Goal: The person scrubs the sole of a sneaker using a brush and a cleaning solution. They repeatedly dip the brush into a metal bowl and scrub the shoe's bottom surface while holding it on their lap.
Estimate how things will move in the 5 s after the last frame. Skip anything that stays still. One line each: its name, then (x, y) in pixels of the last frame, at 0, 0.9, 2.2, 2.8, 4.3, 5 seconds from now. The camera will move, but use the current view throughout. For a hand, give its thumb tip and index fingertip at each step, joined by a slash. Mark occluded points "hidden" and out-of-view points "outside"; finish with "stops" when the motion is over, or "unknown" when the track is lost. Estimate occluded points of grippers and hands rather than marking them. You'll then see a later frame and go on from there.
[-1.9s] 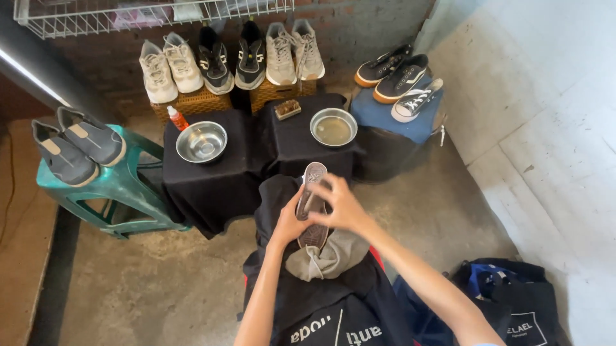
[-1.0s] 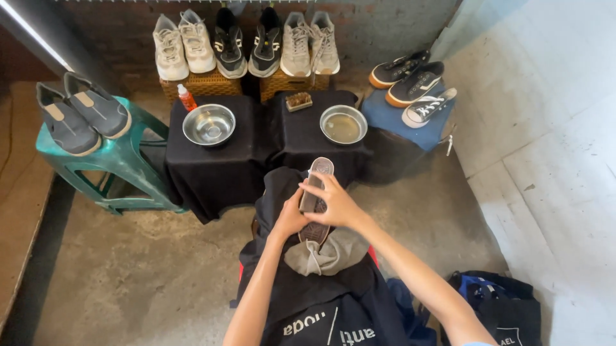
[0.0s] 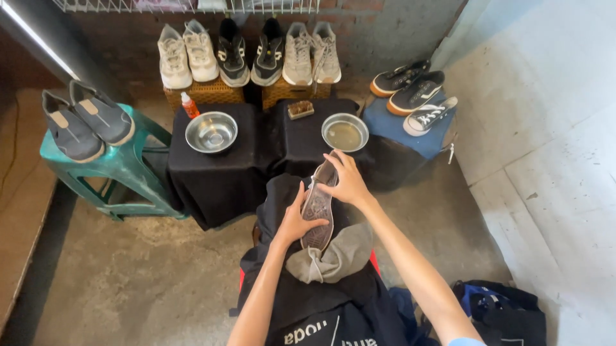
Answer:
dark scrubbing brush: (328, 170) (327, 168) (328, 155) (324, 167) (337, 158) (331, 182)
right hand: (318, 188)/(325, 155) (319, 185)/(325, 152) (319, 175)/(321, 145) (319, 184)/(317, 154) (326, 174)/(333, 148) (323, 198)/(326, 170)

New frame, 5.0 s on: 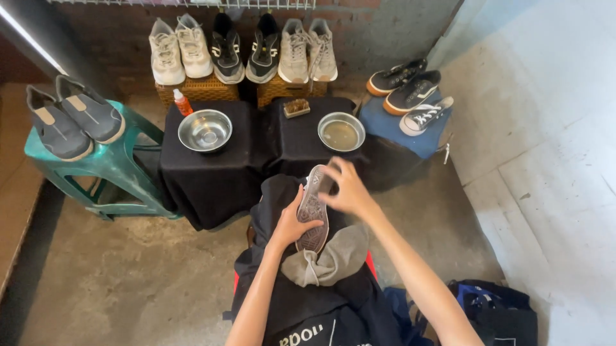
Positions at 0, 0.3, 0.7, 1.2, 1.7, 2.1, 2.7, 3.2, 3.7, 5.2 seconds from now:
dark scrubbing brush: (327, 183) (331, 182) (326, 204) (327, 188) (331, 174) (331, 167) (327, 164) (319, 180) (313, 199) (311, 190)
right hand: (319, 199)/(321, 170) (322, 201)/(323, 172) (320, 227)/(319, 196) (318, 206)/(321, 178) (322, 191)/(326, 163) (322, 187)/(325, 157) (318, 184)/(319, 153) (313, 199)/(311, 170) (308, 213)/(306, 184) (303, 208)/(301, 179)

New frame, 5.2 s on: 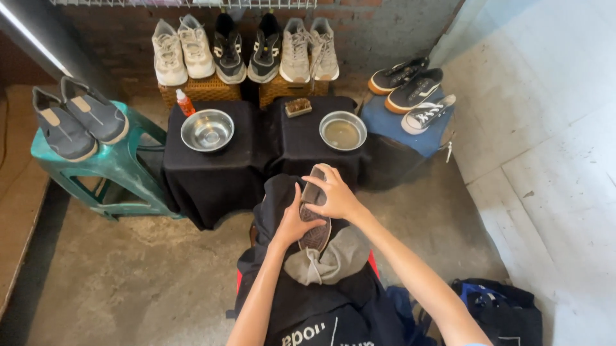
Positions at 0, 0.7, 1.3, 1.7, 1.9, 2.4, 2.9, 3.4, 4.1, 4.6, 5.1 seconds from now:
dark scrubbing brush: (313, 189) (324, 158) (325, 159) (329, 157) (316, 175) (318, 174) (315, 181) (315, 196) (329, 180) (329, 179) (336, 176)
right hand: (305, 208)/(303, 178) (316, 178)/(318, 150) (315, 176)/(320, 148) (319, 175)/(324, 146) (307, 194)/(310, 165) (310, 193)/(311, 164) (304, 198)/(308, 168) (307, 206)/(313, 176) (320, 194)/(325, 167) (320, 195)/(326, 168) (325, 191)/(333, 163)

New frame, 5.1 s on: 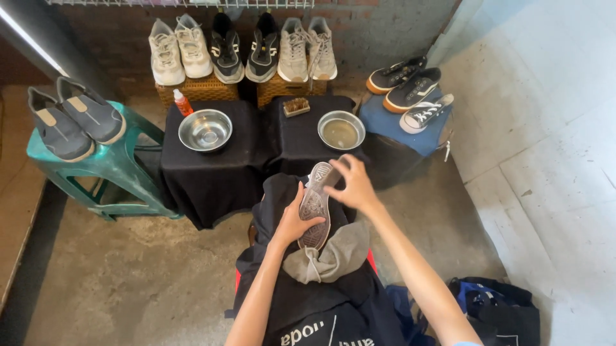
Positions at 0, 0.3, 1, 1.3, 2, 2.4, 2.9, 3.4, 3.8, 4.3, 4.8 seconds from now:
dark scrubbing brush: (334, 175) (321, 202) (335, 174) (312, 197) (334, 160) (322, 170) (327, 163) (328, 167) (331, 181) (328, 174) (326, 163)
right hand: (323, 190)/(331, 162) (313, 224)/(313, 192) (325, 190)/(330, 162) (304, 219)/(303, 188) (324, 175)/(331, 149) (314, 190)/(313, 162) (319, 179)/(323, 153) (316, 181)/(322, 160) (322, 199)/(324, 177) (316, 192)/(321, 171) (316, 177)/(322, 157)

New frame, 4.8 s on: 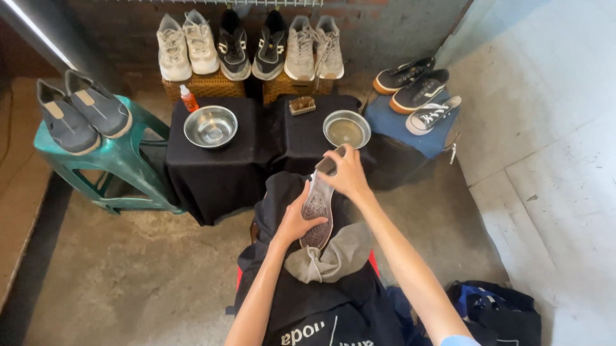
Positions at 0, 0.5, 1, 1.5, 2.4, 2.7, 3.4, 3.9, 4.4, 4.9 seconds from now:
dark scrubbing brush: (330, 161) (335, 171) (337, 171) (336, 171) (335, 167) (335, 167) (337, 167) (339, 173) stops
right hand: (320, 175)/(326, 155) (323, 182)/(332, 161) (325, 182)/(333, 162) (325, 187)/(331, 164) (324, 183)/(330, 161) (324, 189)/(329, 166) (324, 178)/(334, 159) (328, 190)/(334, 168) (330, 193)/(331, 171) (330, 194)/(329, 172)

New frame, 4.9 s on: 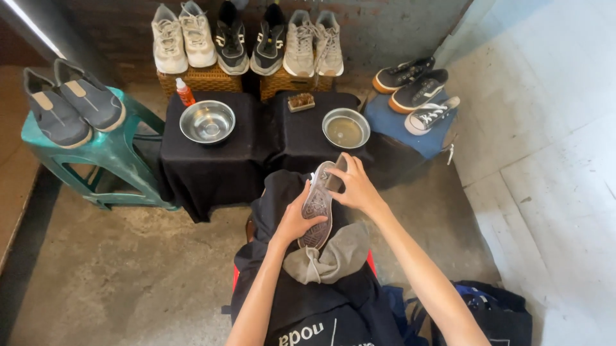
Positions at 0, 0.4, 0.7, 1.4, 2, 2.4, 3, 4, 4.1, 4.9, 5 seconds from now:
dark scrubbing brush: (337, 174) (331, 170) (338, 160) (332, 168) (313, 197) (319, 175) (315, 191) (333, 184) (331, 195) (331, 160) (334, 155)
right hand: (330, 194)/(328, 172) (322, 190)/(323, 168) (330, 179)/(332, 158) (323, 188)/(325, 166) (309, 211)/(307, 182) (311, 193)/(310, 161) (310, 212)/(309, 181) (322, 201)/(332, 173) (321, 216)/(327, 185) (322, 176)/(326, 149) (322, 171)/(329, 145)

